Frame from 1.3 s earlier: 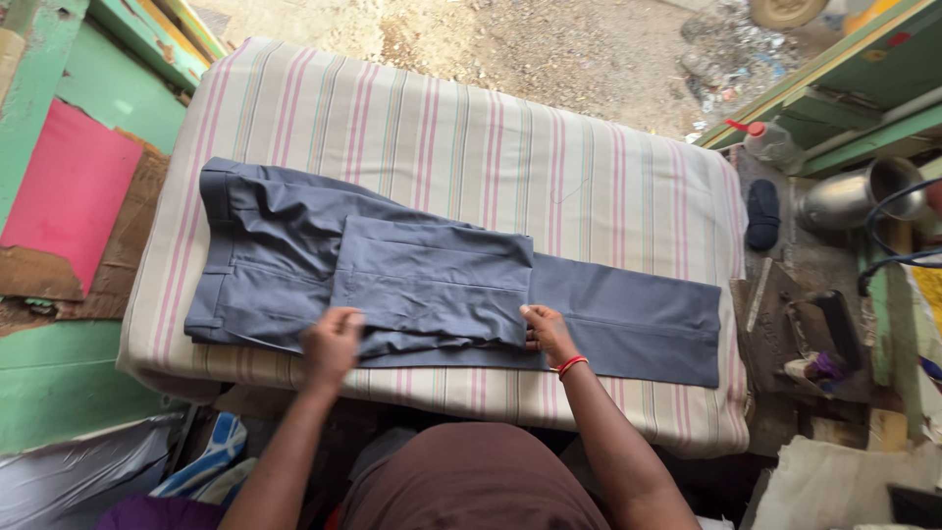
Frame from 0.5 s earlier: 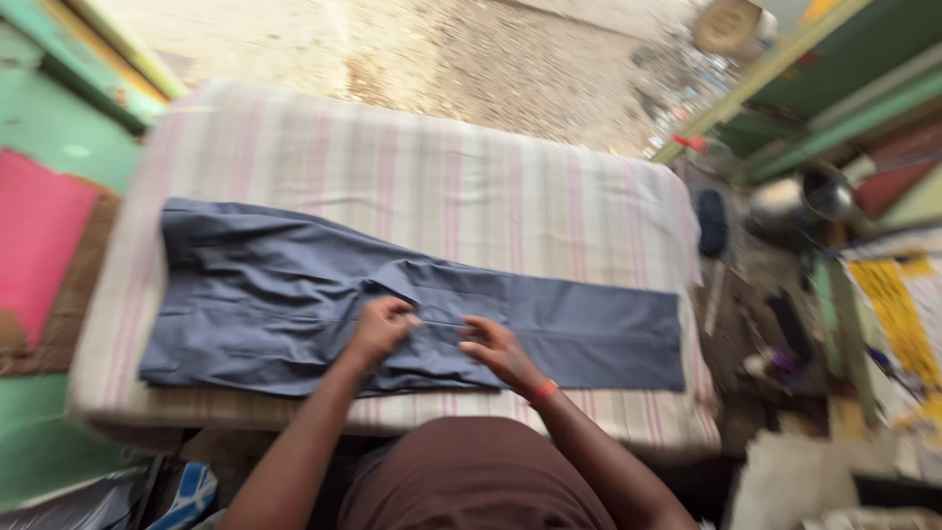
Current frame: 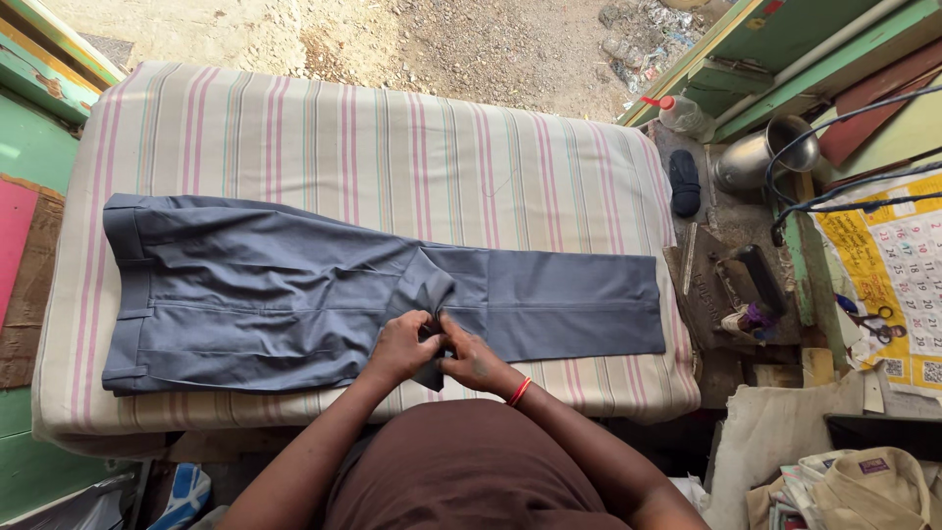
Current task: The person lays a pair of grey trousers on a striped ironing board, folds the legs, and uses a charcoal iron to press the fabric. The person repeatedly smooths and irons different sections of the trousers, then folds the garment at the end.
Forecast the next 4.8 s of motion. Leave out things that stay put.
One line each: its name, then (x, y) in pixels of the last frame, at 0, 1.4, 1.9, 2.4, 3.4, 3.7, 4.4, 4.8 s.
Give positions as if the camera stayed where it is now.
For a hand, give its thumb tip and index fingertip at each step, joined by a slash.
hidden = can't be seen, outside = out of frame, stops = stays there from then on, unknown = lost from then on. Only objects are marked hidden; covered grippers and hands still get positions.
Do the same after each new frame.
grey trousers: (368, 305) (371, 308) (367, 306) (367, 305) (380, 305) (342, 305) (343, 305) (336, 287)
left hand: (442, 337)/(433, 329) (436, 324)/(436, 331) (445, 326)/(442, 330) (435, 328)/(435, 329) (410, 326)/(415, 307) (391, 369)/(389, 360) (318, 413)/(313, 410) (195, 418)/(181, 419)
right hand: (444, 360)/(439, 311) (465, 335)/(476, 297) (472, 347)/(478, 301) (469, 337)/(476, 296) (562, 297)/(563, 262) (657, 288)/(667, 289) (656, 310)/(656, 319) (631, 318)/(626, 325)

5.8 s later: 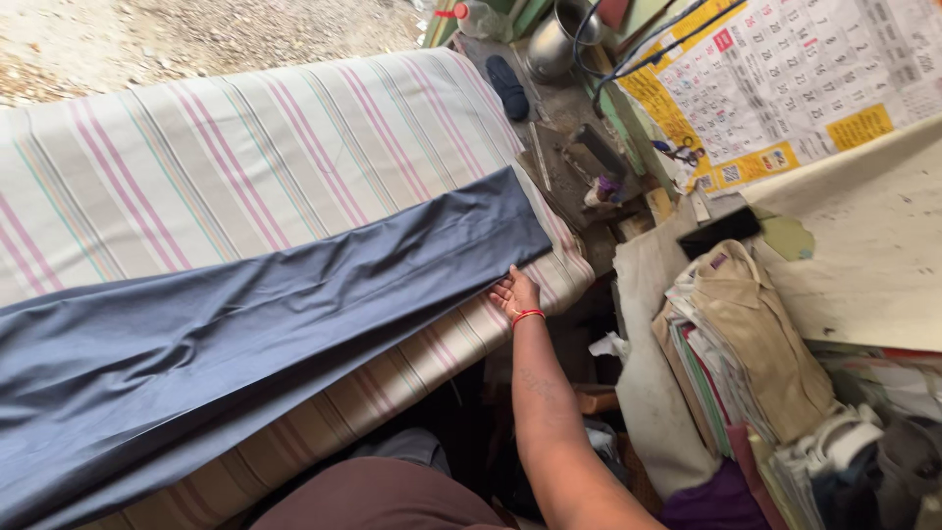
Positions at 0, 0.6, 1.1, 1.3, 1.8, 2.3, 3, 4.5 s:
grey trousers: (206, 368) (398, 284) (228, 271) (226, 306) (255, 331) (218, 371) (218, 407) (213, 372)
left hand: (115, 472)/(117, 456) (114, 362)/(114, 360) (51, 361)/(48, 369) (23, 360)/(15, 371) (290, 420)/(294, 401) (267, 445)/(259, 445) (296, 387)/(298, 376) outside
right hand: (512, 263)/(504, 269) (583, 180)/(584, 182) (462, 187)/(460, 196) (484, 199)/(488, 207) (526, 221)/(543, 220) (467, 206)/(475, 218) (346, 393)/(344, 388) (313, 432)/(292, 430)

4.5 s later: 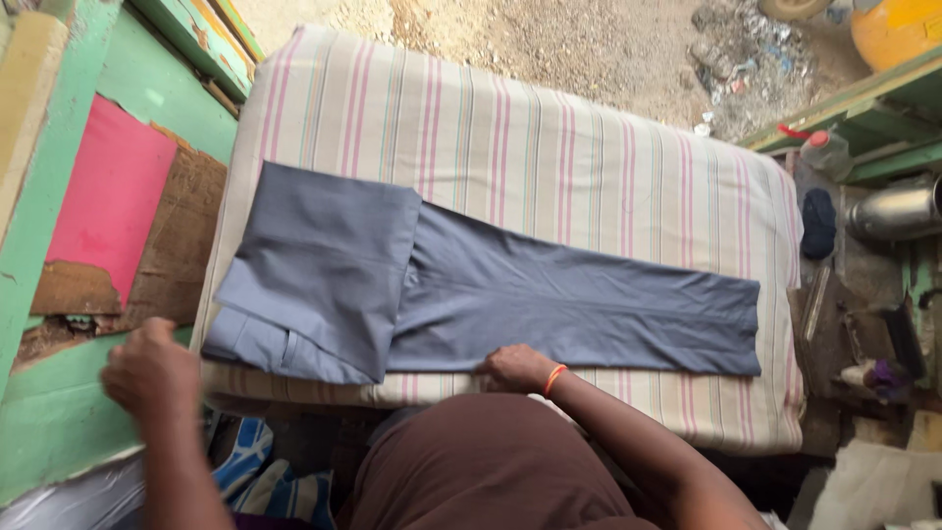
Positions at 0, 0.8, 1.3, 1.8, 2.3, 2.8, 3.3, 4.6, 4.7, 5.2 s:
grey trousers: (471, 291) (466, 298) (464, 298) (467, 288) (465, 290) (455, 277) (501, 282) (466, 290) (464, 285) (487, 283)
left hand: (173, 349)/(177, 344) (449, 362)/(460, 343) (460, 373)/(465, 330) (463, 368)/(467, 326) (444, 317)/(446, 286) (449, 276)/(451, 250) (464, 291)/(470, 266) (461, 256)/(448, 219) (462, 254)/(451, 217) (490, 292)/(483, 257)
right hand: (488, 386)/(472, 372) (424, 208)/(430, 208) (428, 194)/(433, 194) (430, 193)/(437, 194) (584, 273)/(584, 277) (729, 339)/(728, 336) (732, 331)/(730, 335) (732, 292)/(739, 303) (734, 293)/(741, 305) (633, 297)/(647, 275)

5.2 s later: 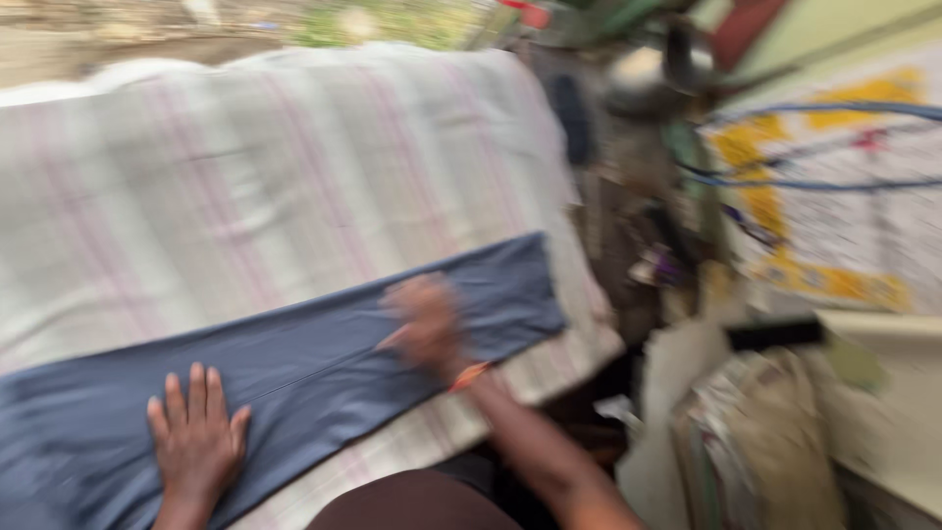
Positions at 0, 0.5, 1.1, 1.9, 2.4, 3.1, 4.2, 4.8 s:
grey trousers: (191, 412) (191, 412) (191, 412) (191, 412) (191, 412) (196, 428) (192, 429) (151, 447)
dark blue rolled cloth pad: (571, 118) (571, 118) (571, 118) (571, 118) (572, 127) outside (145, 477) (159, 388)
left hand: (246, 412)/(211, 378) (333, 444)/(300, 397) (361, 414)/(322, 377) (410, 413)/(350, 422) (235, 464)/(181, 495) outside (105, 493)/(109, 481) (45, 435)/(43, 396)
right hand: (403, 339)/(410, 300) (517, 265)/(533, 228) (509, 306)/(531, 266) (570, 116)/(572, 92) (568, 133)/(547, 124) outside (171, 473)/(103, 488) (159, 407)/(103, 370)

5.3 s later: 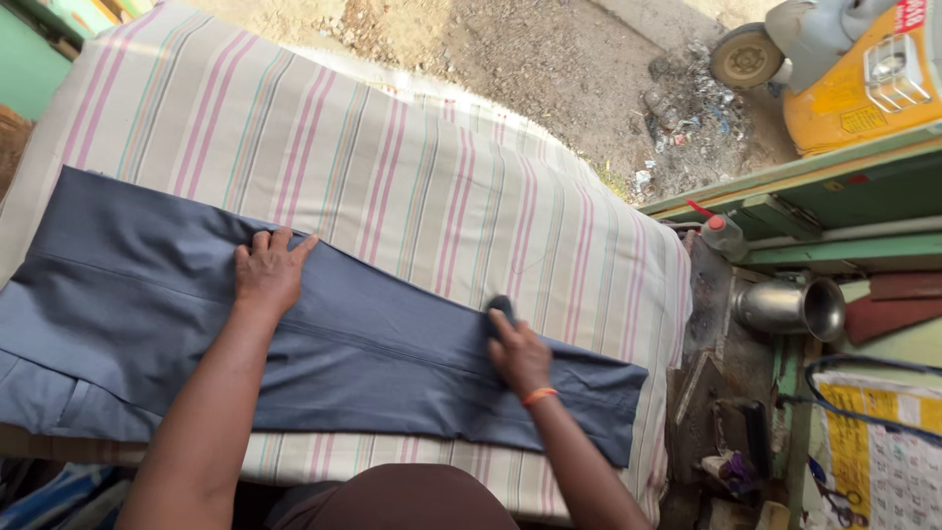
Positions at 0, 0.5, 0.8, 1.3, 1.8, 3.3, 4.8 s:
grey trousers: (294, 336) (294, 336) (294, 336) (294, 336) (294, 336) (294, 336) (357, 328)
dark blue rolled cloth pad: (500, 333) (480, 359) (639, 390) (594, 394) (636, 453) (633, 393) (724, 324)
left hand: (286, 266)/(313, 239) (421, 341)/(442, 314) (405, 334)/(424, 292) (415, 395)/(434, 363) (422, 431)/(440, 378) (469, 414)/(484, 377) (452, 397)/(478, 366)
right hand: (494, 344)/(495, 311) (482, 376)/(476, 349) (625, 390)/(636, 369) (583, 394)/(597, 370) (629, 445)/(646, 427) (626, 394)/(621, 370) (618, 426)/(615, 434)

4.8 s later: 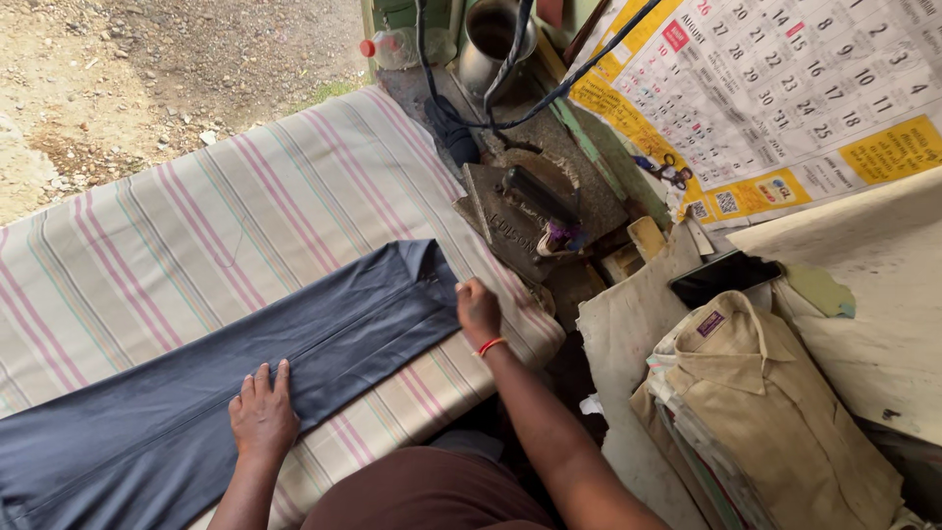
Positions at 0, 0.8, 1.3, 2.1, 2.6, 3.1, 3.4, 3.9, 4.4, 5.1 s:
grey trousers: (169, 427) (171, 422) (158, 422) (148, 453) (148, 453) (148, 453) (148, 453) (148, 453) (148, 453) (138, 466)
heavy metal iron with black handle: (530, 209) (530, 209) (530, 209) (530, 209) (530, 209) (530, 209) (530, 209) (471, 232) (217, 405) (158, 417)
left hand: (282, 403)/(283, 361) (247, 421)/(258, 392) (245, 412)/(255, 387) (298, 414)/(264, 371) (304, 417)/(266, 367) (312, 420)/(274, 370) (321, 424)/(284, 371) (246, 404)/(231, 384) (74, 492)/(58, 464) (99, 397)/(89, 396)
right hand: (451, 286)/(459, 292) (441, 313)/(447, 307) (435, 306)/(432, 303) (308, 369)/(309, 329) (371, 273)/(373, 238) (427, 219)/(441, 176) (512, 190)/(508, 162) (461, 245)/(462, 224) (211, 412)/(223, 380) (147, 442)/(164, 409)

